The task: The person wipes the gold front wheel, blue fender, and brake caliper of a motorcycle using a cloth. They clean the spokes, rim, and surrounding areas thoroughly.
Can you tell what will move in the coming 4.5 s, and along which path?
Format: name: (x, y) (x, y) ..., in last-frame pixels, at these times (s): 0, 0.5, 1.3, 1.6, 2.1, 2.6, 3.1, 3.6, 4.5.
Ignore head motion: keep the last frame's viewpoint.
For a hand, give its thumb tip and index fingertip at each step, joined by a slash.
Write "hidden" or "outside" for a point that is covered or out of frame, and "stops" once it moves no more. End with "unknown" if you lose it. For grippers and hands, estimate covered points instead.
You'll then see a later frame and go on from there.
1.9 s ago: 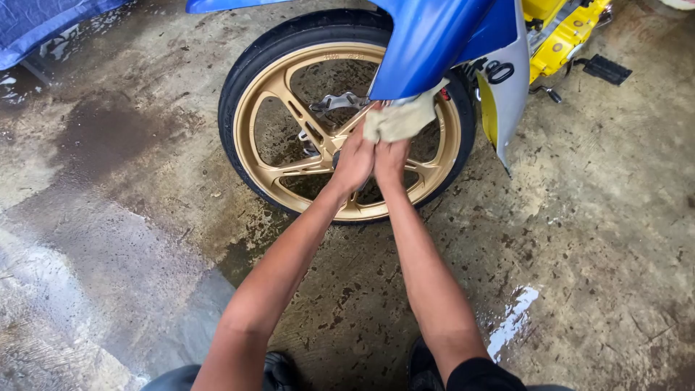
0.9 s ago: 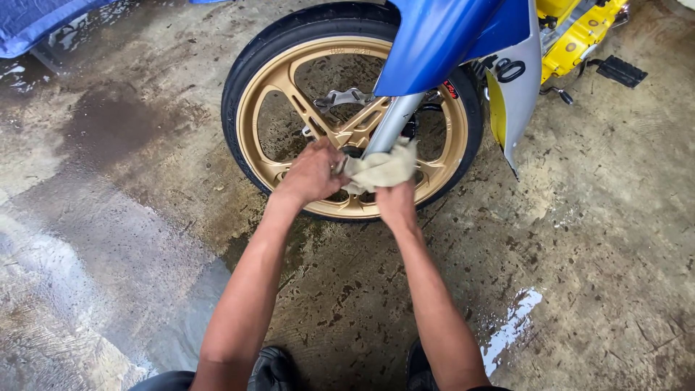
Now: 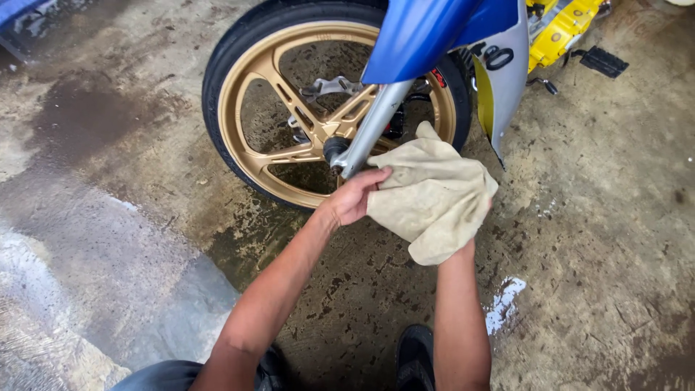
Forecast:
beige cleaning cloth: (432, 195) (407, 208) (359, 187) (380, 184) (426, 83) (387, 143) (389, 138) (368, 113) (400, 28)
left hand: (390, 167)/(398, 171) (391, 184)/(373, 180) (353, 151)/(355, 151) (356, 155)/(351, 158) (341, 124)/(348, 126) (342, 125)/(341, 120) (321, 138)/(325, 133) (322, 113)/(327, 109) (331, 124)/(339, 120)
right hand: (452, 173)/(440, 170) (447, 192)/(440, 194) (397, 205)/(406, 196) (405, 177)/(410, 175) (383, 99)/(434, 76) (355, 138)/(386, 121) (360, 141)/(377, 127) (384, 114)/(395, 82) (371, 58)/(382, 22)

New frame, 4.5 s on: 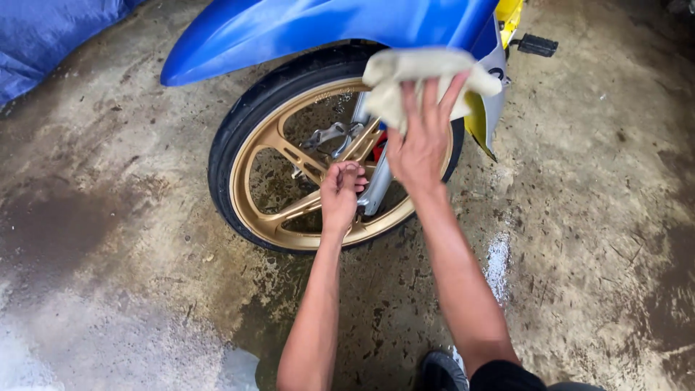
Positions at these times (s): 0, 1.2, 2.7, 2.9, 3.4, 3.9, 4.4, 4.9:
beige cleaning cloth: (424, 78) (489, 6) outside (492, 1) outside (425, 128) (505, 39) (414, 146)
left hand: (353, 171)/(359, 165) (322, 78)/(262, 30) (252, 84)/(222, 47) (248, 90)/(226, 49) (242, 87)/(217, 50) (215, 71)/(187, 63) (207, 76)/(208, 76) (203, 81)/(201, 64)
right hand: (392, 106)/(411, 79) (427, 44)/outside (441, 13)/outside (421, 11)/outside (385, 26)/outside (399, 149)/(415, 118) (492, 37)/(497, 10) (391, 165)/(417, 138)

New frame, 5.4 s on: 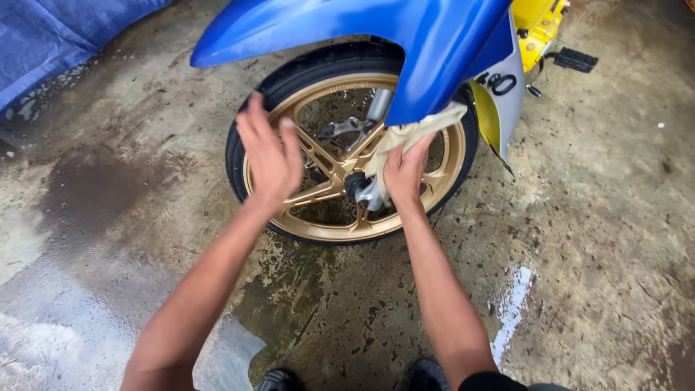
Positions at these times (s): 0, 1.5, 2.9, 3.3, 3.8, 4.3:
beige cleaning cloth: (410, 136) (357, 166) (341, 198) (337, 155) (349, 145) (333, 156)
left hand: (285, 118)/(260, 90) (377, 199)/(372, 183) (355, 197)/(345, 190) (363, 189)/(346, 158) (387, 151)/(393, 141) (363, 185)/(343, 152)
right hand: (393, 144)/(427, 114) (425, 193)/(420, 182) (422, 176)/(416, 171) (422, 179)/(417, 174) (411, 193)/(405, 188) (395, 193)/(390, 188)

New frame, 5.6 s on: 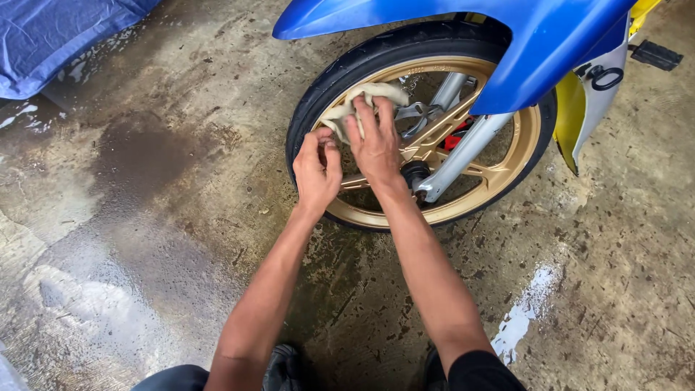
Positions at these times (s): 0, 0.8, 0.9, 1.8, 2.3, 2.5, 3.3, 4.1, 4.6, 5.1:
beige cleaning cloth: (364, 104) (370, 138) (384, 150) (326, 164) (319, 184) (320, 157) (366, 222) (354, 202) (381, 206) (370, 165)
left hand: (331, 144)/(331, 133) (334, 169)/(333, 157) (329, 166)/(329, 152) (278, 155)/(286, 133) (273, 154)/(287, 131) (284, 162)/(285, 139) (286, 175)/(281, 157) (307, 208)/(298, 181) (317, 221)/(307, 199) (324, 206)/(325, 198)
right hand: (349, 116)/(354, 97) (371, 144)/(368, 133) (388, 162)/(383, 150) (331, 166)/(326, 149) (314, 187)/(316, 180) (331, 159)/(332, 148) (371, 221)/(368, 214) (355, 204)/(353, 193) (385, 216)/(378, 205) (378, 174)/(379, 160)

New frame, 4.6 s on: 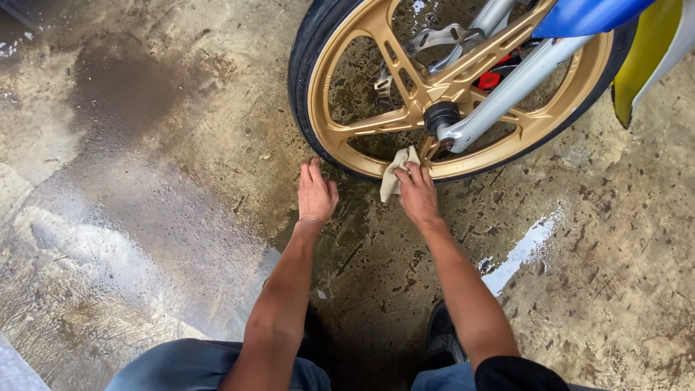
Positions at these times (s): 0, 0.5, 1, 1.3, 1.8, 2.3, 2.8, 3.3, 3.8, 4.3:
beige cleaning cloth: (399, 172) (399, 128) (388, 128) (366, 143) (387, 122) (394, 126) (382, 147) (406, 143) (416, 142) (437, 147)
left hand: (327, 183)/(319, 157) (338, 168)/(339, 159) (345, 156)/(347, 144) (354, 154)/(356, 145) (368, 153)/(373, 141) (377, 152)/(378, 145) (383, 162)/(377, 163) (370, 149)/(380, 119) (385, 151)/(393, 126) (386, 174)/(390, 154)
right hand: (402, 182)/(396, 170) (406, 140)/(411, 123) (394, 141)/(405, 110) (379, 155)/(379, 128) (403, 145)/(397, 124) (383, 159)/(399, 130) (386, 166)/(382, 155) (398, 142)/(430, 133) (418, 141)/(436, 137) (442, 145)/(456, 135)

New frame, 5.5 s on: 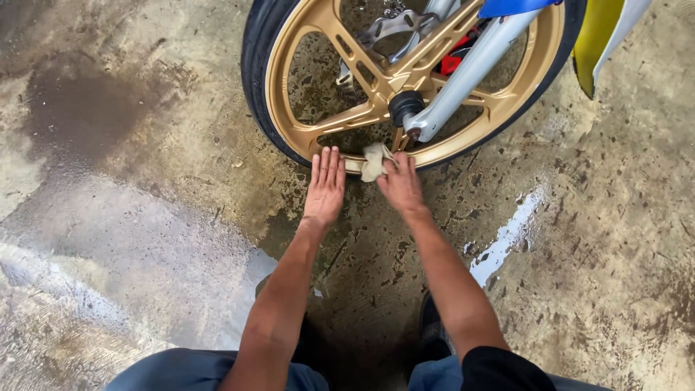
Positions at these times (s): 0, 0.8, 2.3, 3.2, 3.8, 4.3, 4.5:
beige cleaning cloth: (376, 161) (498, 108) (468, 98) (456, 97) (382, 174) (451, 134) (440, 133)
gold motorcycle wheel with black tire: (414, 65) (414, 65) (414, 65) (377, 60) (395, 69) (379, 67) (379, 67)
left hand: (335, 179)/(340, 156) (383, 185)/(386, 155) (323, 172)/(320, 180) (298, 159)/(291, 165) (298, 34)/(238, 17) (351, 146)/(350, 133) (364, 174)/(364, 150)
right hand: (380, 176)/(382, 165) (485, 117)/(503, 118) (460, 118)/(475, 105) (468, 126)/(463, 95) (386, 170)/(387, 159) (452, 140)/(447, 124) (423, 159)/(425, 143)

